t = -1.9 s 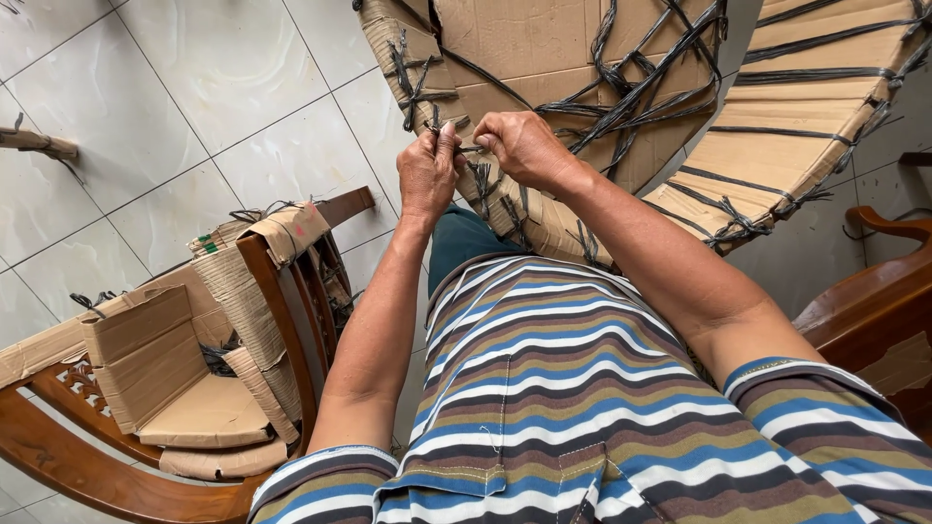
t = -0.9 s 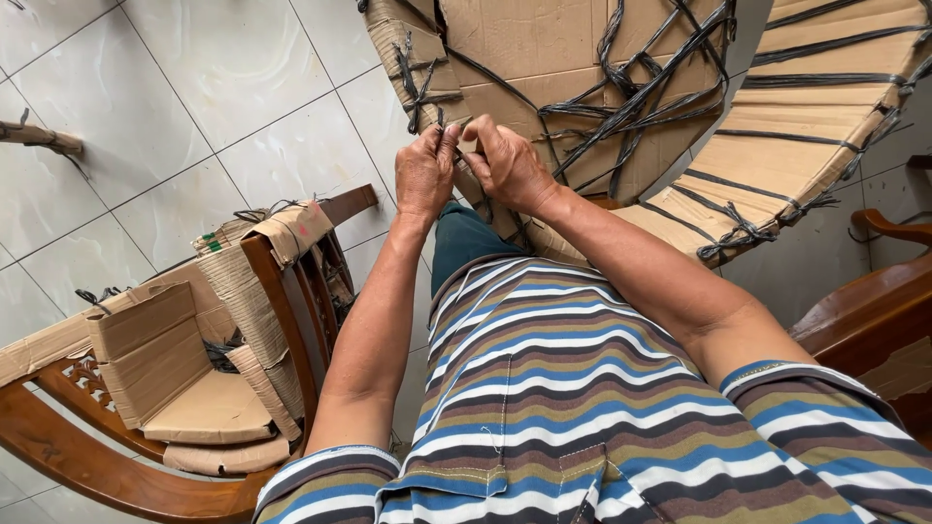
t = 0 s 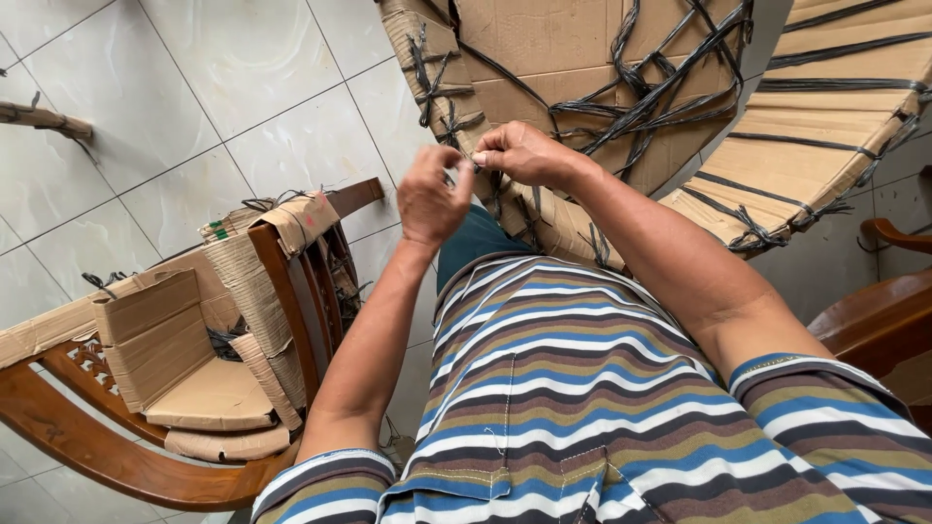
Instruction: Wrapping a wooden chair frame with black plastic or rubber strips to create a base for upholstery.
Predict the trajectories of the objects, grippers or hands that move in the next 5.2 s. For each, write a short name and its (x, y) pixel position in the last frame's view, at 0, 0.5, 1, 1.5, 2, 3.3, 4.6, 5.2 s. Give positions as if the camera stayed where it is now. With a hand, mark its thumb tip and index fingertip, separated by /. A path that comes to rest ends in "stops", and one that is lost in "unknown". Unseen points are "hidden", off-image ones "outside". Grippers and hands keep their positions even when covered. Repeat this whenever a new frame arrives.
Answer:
black plastic tie strip: (469, 160) (471, 155) (460, 161) (462, 162) (476, 150) (456, 141) (465, 154) (468, 157)
left hand: (463, 161)/(460, 160) (473, 165)/(464, 171) (452, 176)/(449, 182) (439, 187)/(444, 194) (454, 141)/(467, 150) (456, 139)/(453, 129) (457, 160)/(454, 139) (466, 165)/(466, 166)
right hand: (479, 162)/(474, 170) (469, 155)/(468, 160) (470, 148)/(470, 157) (483, 145)/(487, 149) (500, 132)/(509, 142) (466, 146)/(462, 143) (470, 155)/(467, 161) (471, 155)/(471, 157)

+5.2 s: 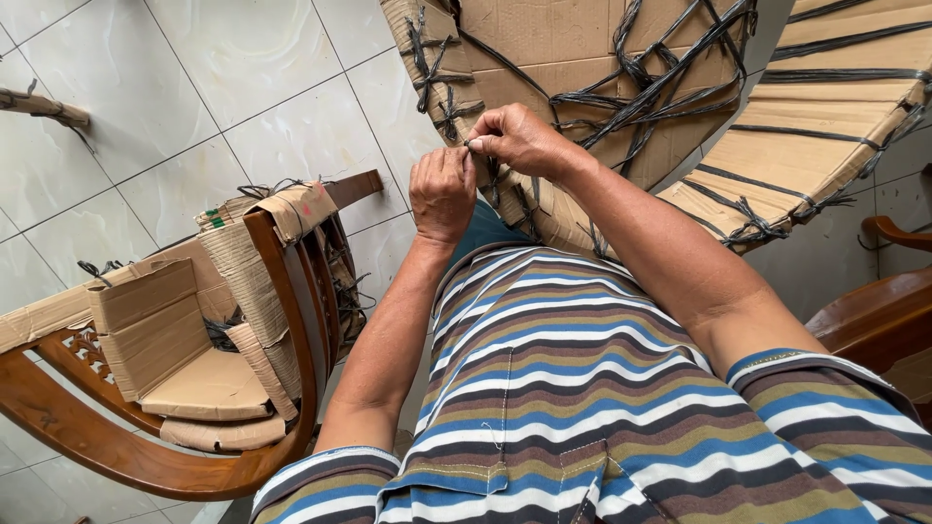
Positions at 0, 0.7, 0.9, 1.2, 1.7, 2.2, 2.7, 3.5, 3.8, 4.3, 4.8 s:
black plastic tie strip: hidden hidden hidden (630, 116) (588, 135) (611, 73) (545, 187) (545, 326) (576, 297) (642, 214) (813, 225)
left hand: (466, 154)/(465, 155) (454, 151)/(427, 132) (455, 90)/(393, 80) (444, 85)/(394, 71) (435, 83)/(389, 74) (436, 86)/(387, 71) (541, 171)/(535, 157) (370, 325)/(392, 324) (353, 318)/(373, 317) (387, 251)/(400, 241) (733, 228)/(782, 163)
right hand: (471, 144)/(471, 146) (515, 152)/(510, 153) (527, 171)/(516, 172) (578, 160)/(573, 163) (581, 138)/(581, 135) (617, 66)/(606, 64) (563, 216)/(555, 204) (709, 265)/(726, 289) (802, 206)/(811, 241) outside (811, 226)/(804, 199)

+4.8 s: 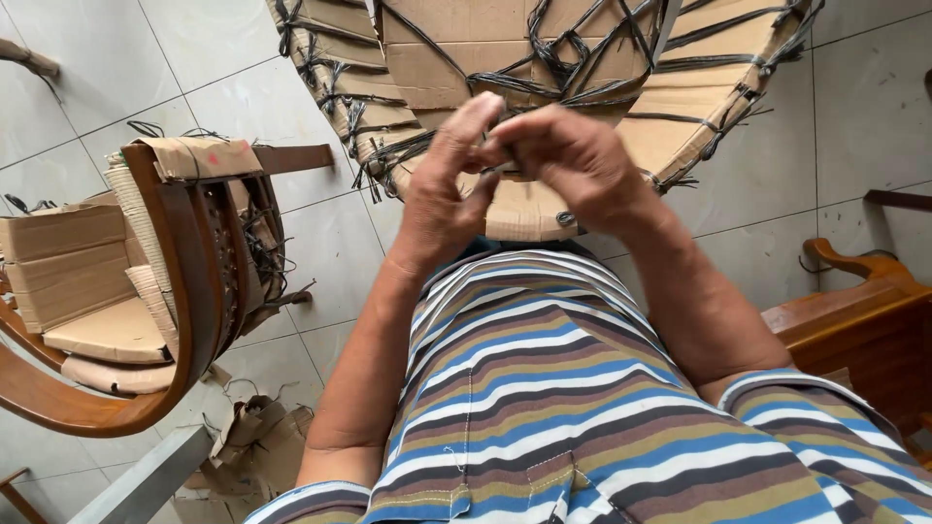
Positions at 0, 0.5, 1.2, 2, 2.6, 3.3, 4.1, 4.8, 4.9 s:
black plastic tie strip: (502, 157) (397, 129) (605, 84) (531, 140) (443, 135) (401, 209) (391, 214) (402, 190) (408, 184)
left hand: (494, 176)/(493, 101) (405, 117)/(436, 117) (332, 207)/(350, 207) (436, 211)/(437, 212) (377, 238)/(384, 251) (420, 203)/(416, 189) (406, 203)/(410, 200) (406, 192)/(410, 185) (405, 189)/(411, 185)
right hand: (517, 163)/(499, 133) (426, 142)/(407, 124) (603, 6)/(611, 25) (467, 159)/(462, 167) (491, 100)/(500, 116) (412, 211)/(418, 207) (395, 197)/(401, 208) (404, 159)/(416, 163) (423, 148)/(432, 157)

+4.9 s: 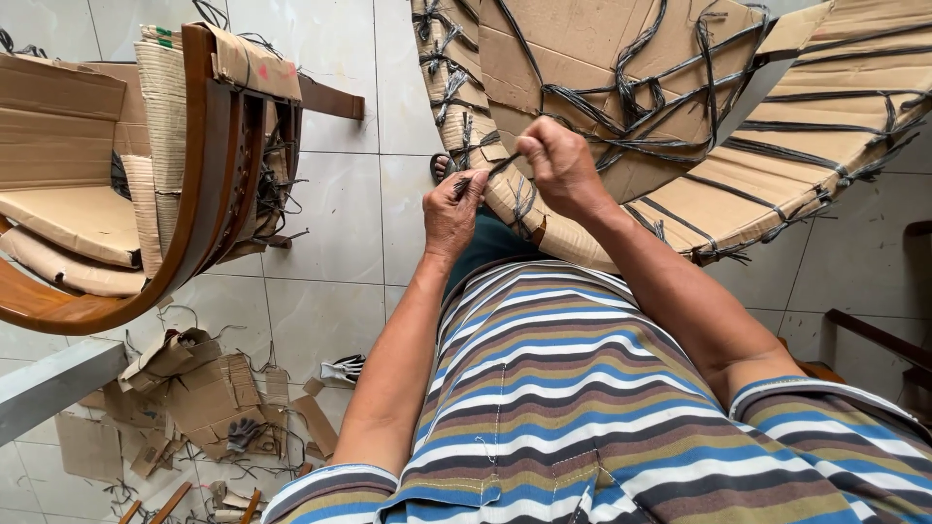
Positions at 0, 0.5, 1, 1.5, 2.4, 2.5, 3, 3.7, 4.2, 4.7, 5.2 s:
black plastic tie strip: (495, 169) (477, 174) (474, 178) (482, 183) (484, 188) (484, 187) (504, 176) (490, 177) (480, 175) stops
left hand: (482, 173)/(488, 170) (483, 169)/(485, 188) (470, 145)/(474, 166) (460, 160)/(456, 141) (479, 201)/(466, 215) (471, 209)/(460, 222) (479, 175)/(490, 186) (496, 183)/(498, 182) (484, 167)/(482, 181) (481, 187)/(462, 151) (477, 185)/(461, 152)
right hand: (520, 139)/(523, 150) (488, 189)/(482, 148) (477, 183)/(482, 184) (490, 186)/(489, 192) (495, 168)/(497, 169) (502, 166)/(508, 167) (537, 162)/(541, 168) (482, 163)/(480, 156) (488, 175)/(491, 177) (487, 172)/(488, 167) (486, 182)/(482, 178)

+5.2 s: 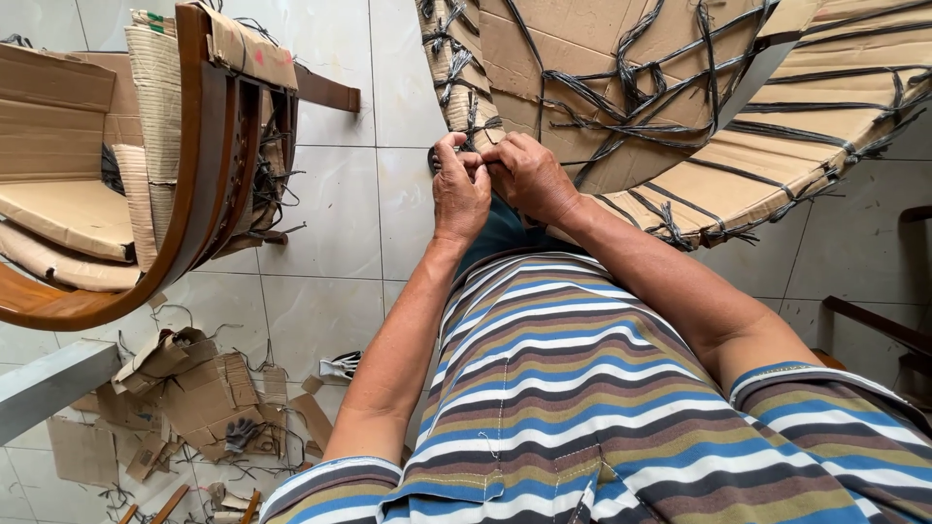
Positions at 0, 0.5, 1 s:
left hand: (480, 171)/(464, 137) (480, 168)/(481, 158) (486, 173)/(481, 178)

